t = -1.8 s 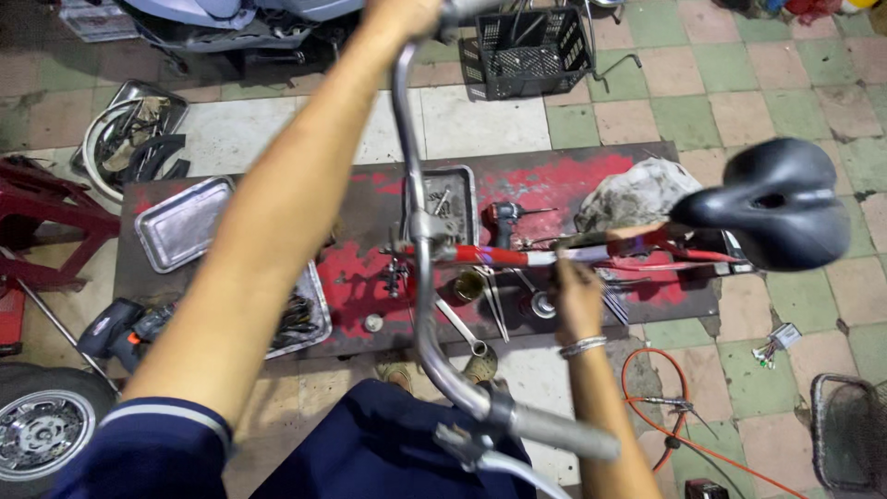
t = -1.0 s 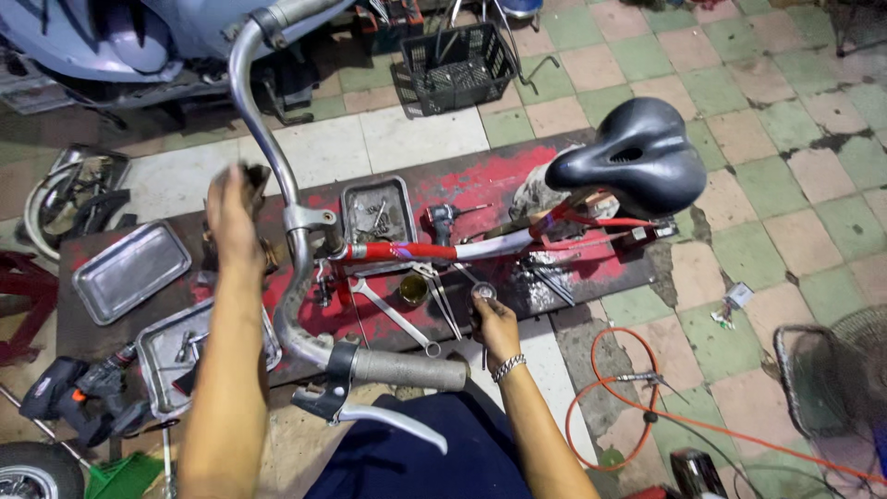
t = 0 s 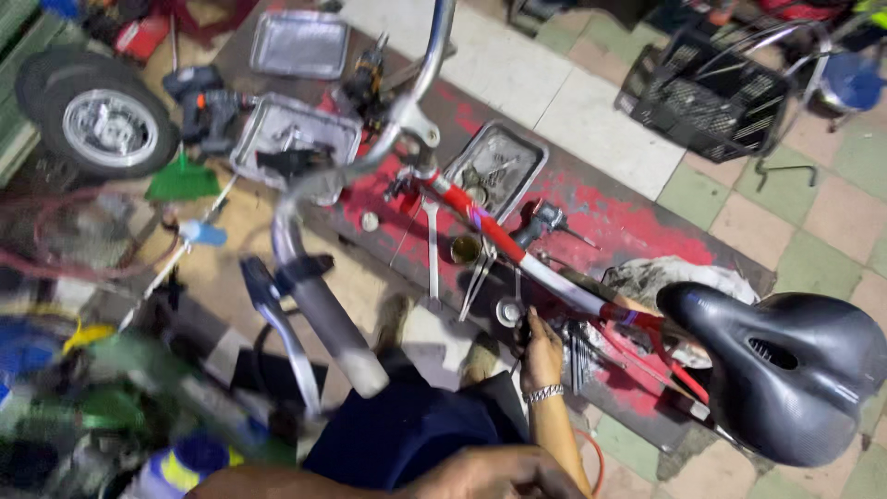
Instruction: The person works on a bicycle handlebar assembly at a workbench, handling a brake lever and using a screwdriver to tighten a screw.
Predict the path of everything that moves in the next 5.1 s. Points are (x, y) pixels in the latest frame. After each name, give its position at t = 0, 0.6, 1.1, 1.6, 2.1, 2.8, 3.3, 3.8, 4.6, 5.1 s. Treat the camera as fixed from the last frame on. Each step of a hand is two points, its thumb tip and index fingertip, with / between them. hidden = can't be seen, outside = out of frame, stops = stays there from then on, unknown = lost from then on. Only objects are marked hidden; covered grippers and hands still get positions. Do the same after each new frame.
chrome bicycle handlebar: (405, 114) (405, 114) (405, 114) (405, 114) (405, 114) (405, 114) (405, 114) (405, 114) (392, 147) (402, 148)
silver brake lever: (294, 353) (294, 353) (294, 353) (294, 353) (294, 353) (294, 353) (294, 353) (294, 353) (342, 355) (369, 350)
gray brake cable: (406, 233) (406, 233) (406, 233) (426, 231) (418, 252) (345, 347) (332, 356) (255, 357) (214, 359) (171, 422)
left hand: (460, 380)/(461, 379) (551, 404)/(551, 393) (415, 304)/(405, 298) (408, 293)/(407, 289) (393, 336)/(381, 333) (351, 372)/(345, 368) (372, 353)/(367, 338) (346, 323)/(347, 310) (333, 320)/(341, 306) (348, 328)/(346, 309)
right hand: (531, 310)/(523, 316) (461, 331)/(457, 333) (447, 286)/(451, 281) (427, 266)/(425, 275) (410, 286)/(411, 285) (385, 302)/(382, 291) (392, 306)/(396, 273) (371, 313)/(371, 312) (443, 270)/(401, 266) (430, 302)/(417, 263)

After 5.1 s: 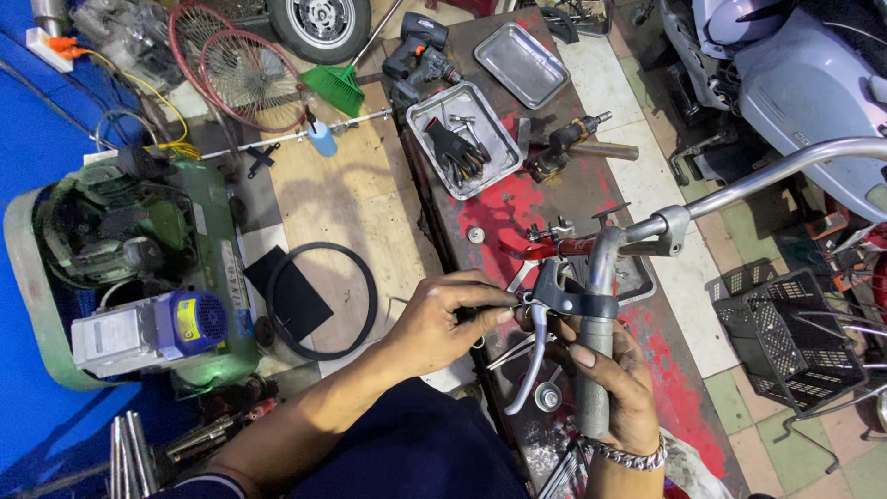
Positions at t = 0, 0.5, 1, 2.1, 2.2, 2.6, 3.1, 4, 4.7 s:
silver brake lever: (536, 356) (545, 361) (548, 361) (541, 365) (539, 365) (564, 383) (572, 385) (586, 394) (574, 393)
gray brake cable: (450, 312) (398, 279) (411, 274) (407, 278) (408, 275) (414, 285) (449, 253) (484, 215) (516, 258)
left hand: (507, 316)/(514, 300) (512, 312)/(516, 300) (520, 314)/(522, 304) (517, 317)/(516, 305) (518, 319)/(518, 305) (521, 325)/(519, 314) (524, 314)/(528, 293) (532, 305)/(548, 286) (542, 281)/(552, 268)
right hand: (584, 352)/(577, 306) (594, 352)/(577, 322) (601, 357)/(584, 328) (594, 368)/(582, 324) (591, 366)/(576, 322) (601, 357)/(579, 332) (603, 366)/(586, 341) (610, 381)/(587, 358) (599, 391)/(583, 353)

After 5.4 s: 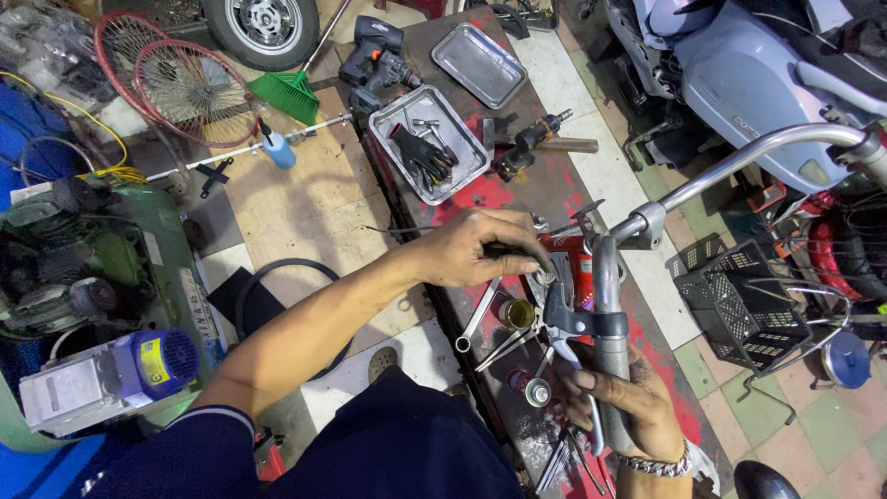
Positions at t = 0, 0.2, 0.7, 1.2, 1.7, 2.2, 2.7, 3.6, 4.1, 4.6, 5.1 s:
chrome bicycle handlebar: (649, 218) (648, 218) (667, 217) (642, 214) (631, 211) (627, 220) (621, 208) stops
silver brake lever: (585, 388) (584, 389) (562, 373) (523, 348) (523, 348) (523, 348) (523, 348) hidden hidden hidden hidden
gray brake cable: (423, 230) (397, 241) (533, 271) (544, 258) (529, 236) (521, 241) (524, 181) (440, 312) (392, 332) (400, 345) (452, 308)
left hand: (535, 278)/(546, 265) (532, 291)/(550, 273) (564, 279)/(558, 270) (540, 277)/(566, 266) (520, 264)/(541, 257) (508, 246)/(527, 250) (523, 133)/(535, 134) (438, 220)/(448, 230) (473, 222)/(478, 226) (495, 222)/(503, 220) (495, 217)/(504, 216)
right hand: (587, 379)/(574, 338) (591, 377)/(581, 351) (572, 381)/(638, 312) (583, 369)/(630, 325) (553, 375)/(601, 348) (527, 362)/(574, 347) (646, 430)/(616, 368) (453, 243)/(441, 235) (443, 263)/(438, 256) (433, 264)/(435, 277) (458, 224)/(452, 236)

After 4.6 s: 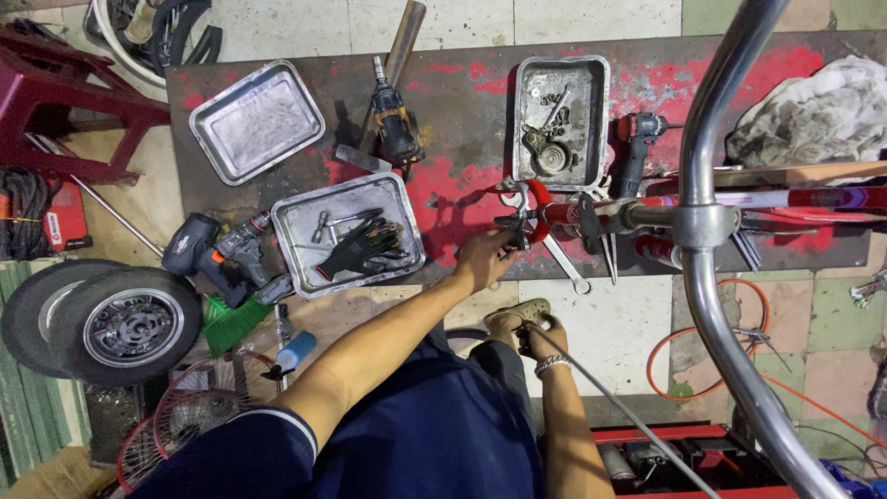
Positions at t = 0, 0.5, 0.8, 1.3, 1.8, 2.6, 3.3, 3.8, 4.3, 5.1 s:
gray brake cable: (617, 403) (627, 373) (664, 326) (680, 306) (671, 311) (651, 329) (646, 329) (655, 331) (656, 326) (672, 354)
right hand: (527, 320)/(537, 315) (514, 308)/(520, 311) (559, 286)/(559, 283) (565, 270)/(568, 267) (565, 262)/(567, 258) (527, 257)/(535, 250) (535, 249)/(541, 240) (535, 248)/(542, 242) (532, 248)/(539, 247) (533, 279)/(539, 271)

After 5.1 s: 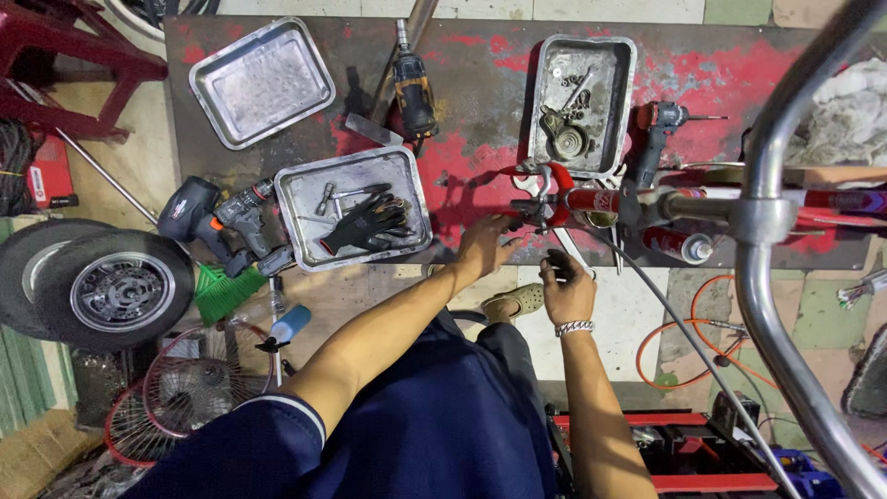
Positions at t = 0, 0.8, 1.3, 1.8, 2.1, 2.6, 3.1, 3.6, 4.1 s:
gray brake cable: (689, 340) (689, 340) (671, 365) (667, 364) (663, 366) (668, 370) (680, 348) (680, 342) (660, 309)
left hand: (521, 242)/(512, 222) (527, 227)/(514, 211) (544, 239)/(538, 227) (546, 237)/(542, 229) (544, 239)/(539, 222) (526, 239)/(525, 226) (527, 238)/(521, 231) (521, 240)/(516, 231) (504, 244)/(499, 231)
right hand: (543, 260)/(549, 253) (560, 259)/(555, 254) (556, 225)/(547, 229) (552, 220)/(545, 231) (552, 220)/(544, 229) (550, 219)/(543, 232) (549, 216)/(542, 227) (547, 218)/(540, 227) (549, 224)/(536, 231)

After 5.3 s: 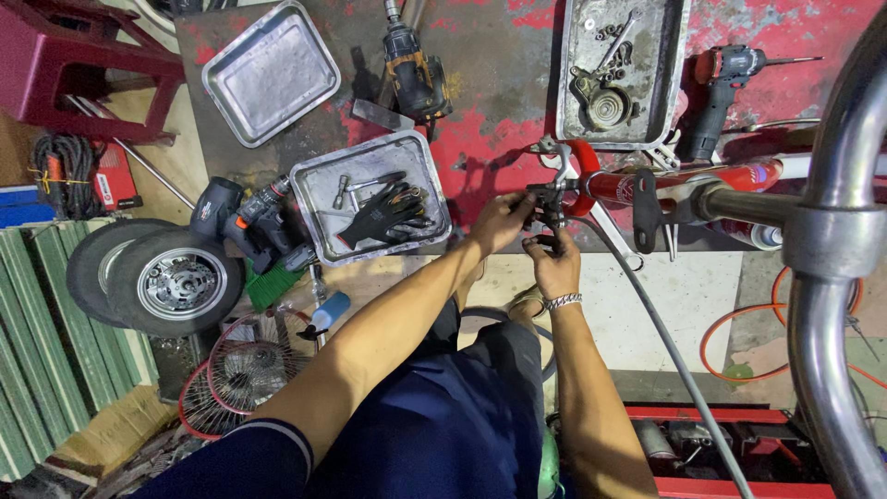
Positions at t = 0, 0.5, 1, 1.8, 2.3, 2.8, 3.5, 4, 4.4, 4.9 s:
gray brake cable: (661, 333) (662, 334) (660, 336) (663, 337) (658, 336) (660, 341) (658, 340) (636, 333) (653, 323) (657, 343)
left hand: (534, 199)/(535, 203) (534, 199)/(529, 203) (535, 198)/(536, 205) (536, 202)/(539, 203) (533, 203)/(533, 207) (534, 203)/(535, 209) (530, 192)/(532, 204) (481, 201)/(477, 190) (507, 194)/(497, 128) (547, 203)/(552, 131)

